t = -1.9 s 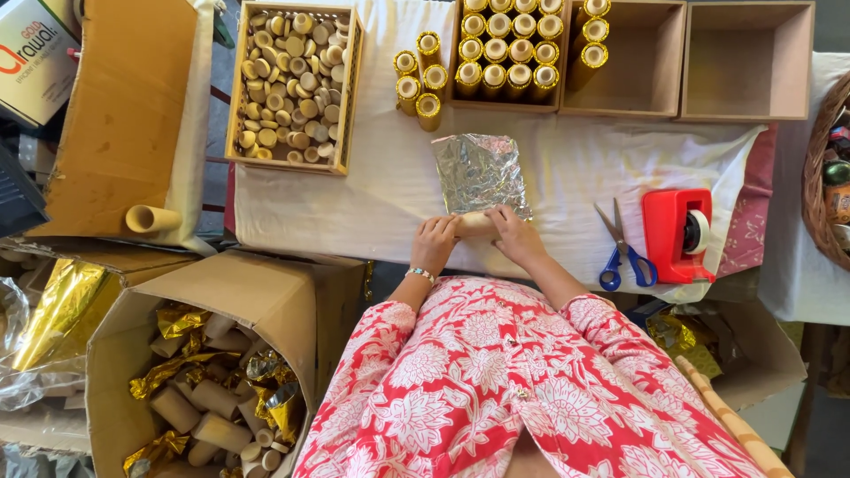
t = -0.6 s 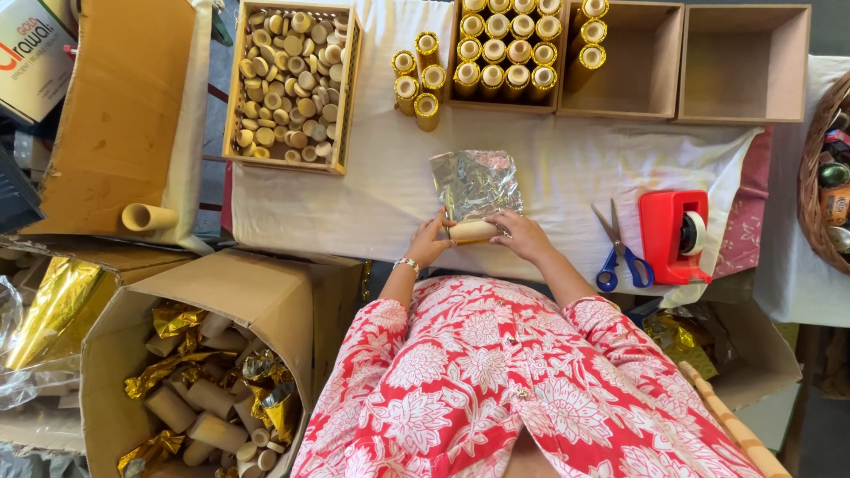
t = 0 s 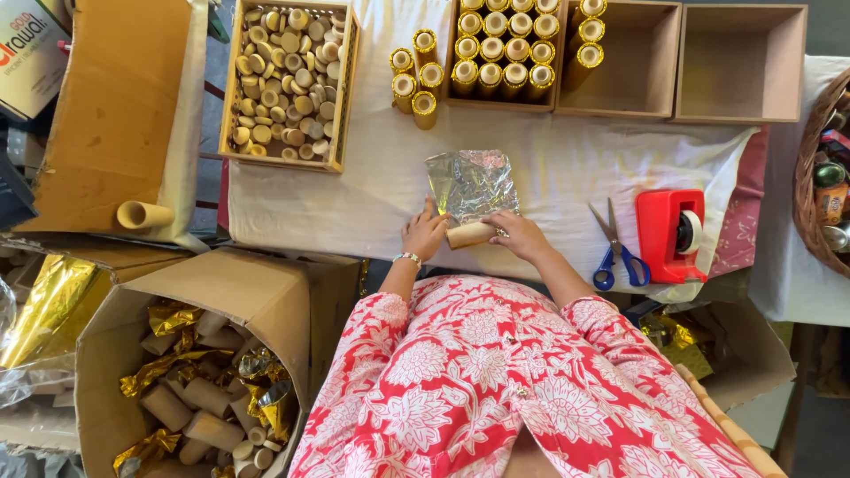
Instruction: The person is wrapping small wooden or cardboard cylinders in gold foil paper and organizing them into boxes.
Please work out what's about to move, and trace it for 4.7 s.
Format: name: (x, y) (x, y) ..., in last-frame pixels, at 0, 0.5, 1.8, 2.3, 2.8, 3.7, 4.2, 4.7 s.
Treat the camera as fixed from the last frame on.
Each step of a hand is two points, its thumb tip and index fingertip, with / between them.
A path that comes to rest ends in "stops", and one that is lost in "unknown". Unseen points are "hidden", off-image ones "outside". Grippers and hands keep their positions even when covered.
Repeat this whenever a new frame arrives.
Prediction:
gold foil sheet: (473, 187) (472, 189) (482, 193) (481, 190) (479, 190) (480, 203) (479, 202) (477, 210)
left hand: (446, 224)/(449, 215) (458, 235)/(450, 216) (457, 227)/(452, 218) (451, 220)/(450, 216) (455, 240)/(452, 214) (455, 233)/(452, 213) (453, 224)/(453, 213) (444, 222)/(449, 216)
right hand: (489, 243)/(482, 220) (488, 243)/(481, 220) (530, 208)/(533, 207) (485, 235)/(479, 218) (484, 230)/(478, 213) (484, 231)/(478, 209) (486, 237)/(483, 211) (486, 242)/(483, 216)

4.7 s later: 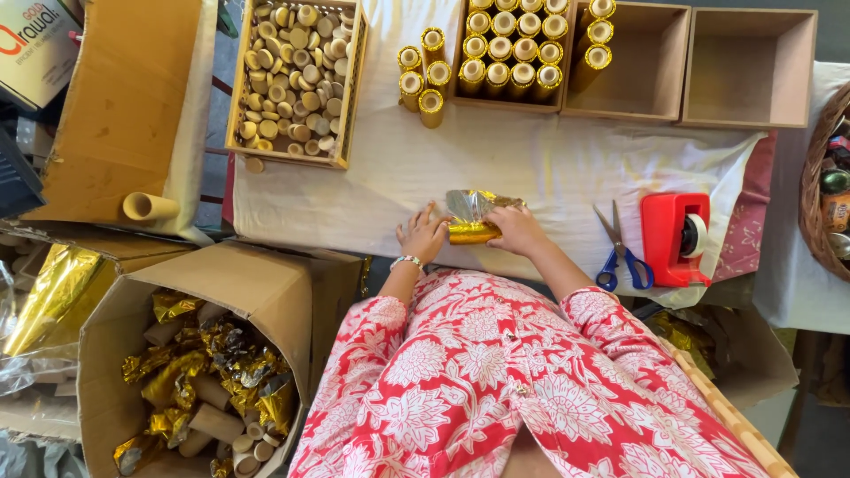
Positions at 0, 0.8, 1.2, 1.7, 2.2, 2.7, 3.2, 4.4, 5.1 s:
cardboard tube: (471, 232) (472, 220) (471, 217) (467, 229) (469, 217) (472, 214) stops
left hand: (445, 226)/(450, 219) (457, 224)/(456, 209) (454, 220)/(452, 204) (453, 250)/(447, 218) (453, 223)/(454, 208) (455, 232)/(459, 207) (456, 229)/(462, 207) (458, 227)/(462, 209) (454, 215)/(461, 210)
right hand: (487, 246)/(485, 220) (484, 233)/(487, 207) (487, 232)/(485, 206) (489, 238)/(485, 216) (489, 234)/(486, 209) (494, 224)/(486, 204) (496, 226)/(488, 204) (499, 226)/(495, 205) (495, 216)/(479, 209)

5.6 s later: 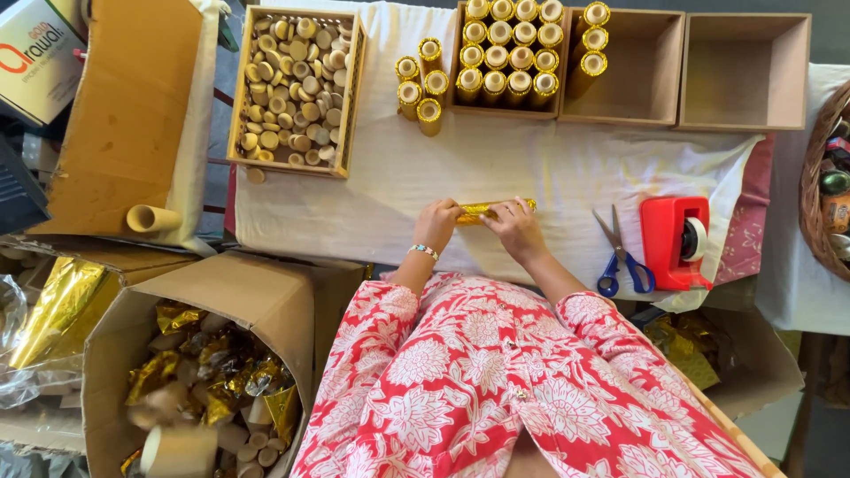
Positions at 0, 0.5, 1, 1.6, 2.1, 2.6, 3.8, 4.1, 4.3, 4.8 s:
cardboard tube: (481, 212) (506, 208) (480, 206) (489, 212) stops
gold foil sheet: (481, 211) (508, 207) (482, 204) (491, 209) (492, 203) (485, 204) stops
left hand: (455, 214)/(462, 212) (487, 228)/(485, 195) (489, 222)/(487, 196) (470, 207)/(470, 191) (479, 204)/(479, 197) (476, 208)/(478, 193) (486, 203)/(482, 206) (481, 206)/(470, 196) (485, 205)/(475, 195) (486, 203)/(480, 200)
right hand: (493, 223)/(482, 216) (530, 224)/(529, 222) (554, 233)/(557, 229) (527, 224)/(528, 221) (506, 205)/(502, 204) (497, 208)/(500, 205) (497, 211)/(502, 206) (495, 210)/(501, 206) (494, 206)/(501, 206) (492, 205)/(496, 187)

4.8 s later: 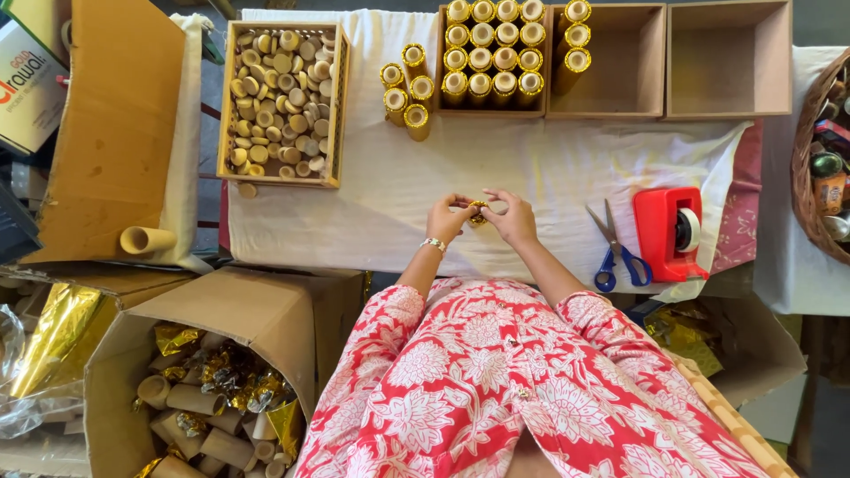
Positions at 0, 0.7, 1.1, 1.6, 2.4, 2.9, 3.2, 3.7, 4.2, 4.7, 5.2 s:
round wooden cap: (247, 190) (247, 190) (247, 190) (247, 190) (247, 190) (247, 190) (247, 190) (247, 189) (273, 196) (460, 188) (486, 202)
left hand: (477, 207)/(471, 204) (456, 207)/(462, 216) (448, 204)/(459, 209) (460, 213)/(461, 203) (388, 208)/(384, 202) (311, 227)/(293, 216) (291, 211)/(247, 201) (263, 198)/(235, 183) (285, 200)/(271, 203) (465, 207)/(457, 197) (483, 207)/(481, 188)
right hand: (482, 209)/(486, 190) (489, 203)/(480, 195) (498, 197)/(490, 190) (504, 198)/(498, 196) (497, 209)/(497, 200) (497, 206)/(499, 198) (497, 207)/(499, 199) (495, 210)/(496, 200) (490, 212)/(492, 202) (495, 205)/(493, 197) (502, 203)/(495, 199)

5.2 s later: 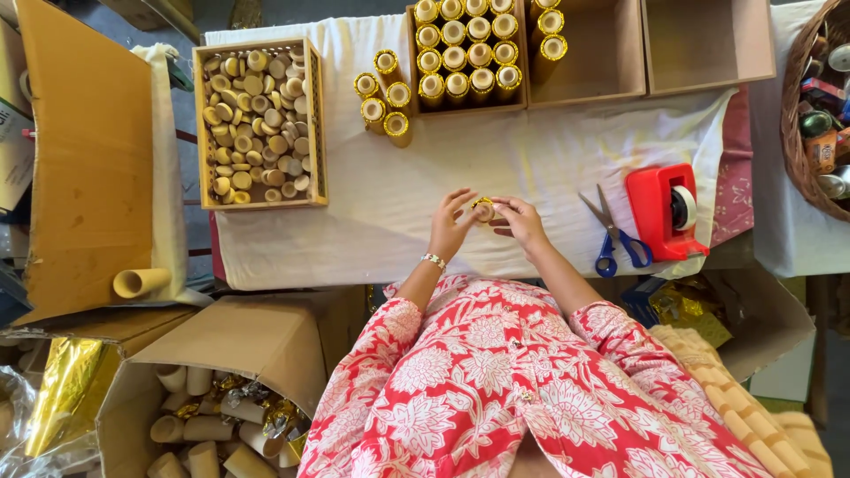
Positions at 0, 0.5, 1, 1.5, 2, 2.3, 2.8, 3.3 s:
cardboard tube: (483, 211) (483, 213) (483, 215) (481, 214) (484, 212) (484, 211) (486, 215) (581, 88)
gold foil sheet: (483, 210) (483, 212) (483, 214) (481, 212) (483, 210) (484, 211) (486, 215) (581, 88)
round wooden cap: (482, 211) (481, 214) (483, 217) (481, 215) (484, 214) (480, 211) (483, 217) (583, 87)
left hand: (479, 211)/(475, 191) (477, 210)/(470, 199) (479, 212)/(471, 202) (481, 213)/(470, 200) (485, 214)/(476, 198) (485, 215)/(477, 197) (459, 197)/(456, 197) (431, 219)/(439, 215)
right hand: (498, 204)/(491, 200) (488, 212)/(489, 203) (487, 213)/(491, 207) (489, 216)/(491, 205) (480, 233)/(488, 198) (477, 232)/(483, 202) (477, 230)/(485, 203) (561, 96)/(590, 73)

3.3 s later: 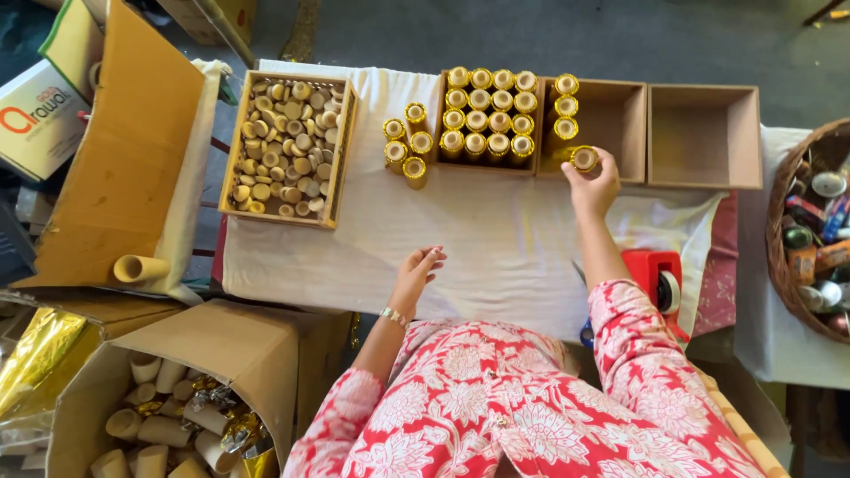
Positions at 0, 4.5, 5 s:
cardboard tube: (583, 159) (576, 135) (576, 135)
gold foil sheet: (583, 159) (576, 135) (576, 135)
round wooden cap: (584, 158) (579, 130) (579, 130)
right hand: (565, 163)/(592, 148) (499, 241)/(504, 230) (501, 241)/(505, 232)

